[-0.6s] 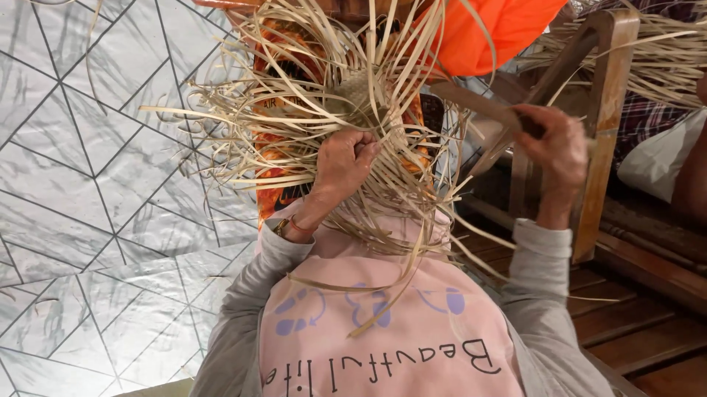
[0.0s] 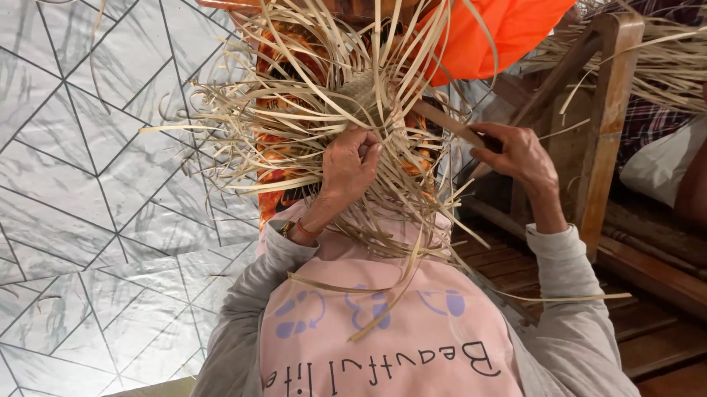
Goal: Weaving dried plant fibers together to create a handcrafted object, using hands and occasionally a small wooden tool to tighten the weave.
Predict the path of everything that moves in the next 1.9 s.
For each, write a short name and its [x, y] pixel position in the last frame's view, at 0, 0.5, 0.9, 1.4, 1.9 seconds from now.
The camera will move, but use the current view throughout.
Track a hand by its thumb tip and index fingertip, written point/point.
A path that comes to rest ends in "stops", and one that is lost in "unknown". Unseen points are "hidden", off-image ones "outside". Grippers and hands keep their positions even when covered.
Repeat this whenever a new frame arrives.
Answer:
flat wooden weaving tool: [458, 128] [426, 121] [416, 139] [400, 163] hidden
left hand: [377, 142]/[376, 141] [380, 148]/[376, 148] [356, 146]/[356, 151] [353, 144]/[351, 157] [360, 151]/[357, 153]
right hand: [471, 151]/[468, 125] [430, 131]/[426, 116] [407, 127]/[401, 117] [381, 126]/[385, 109] [405, 135]/[397, 128]

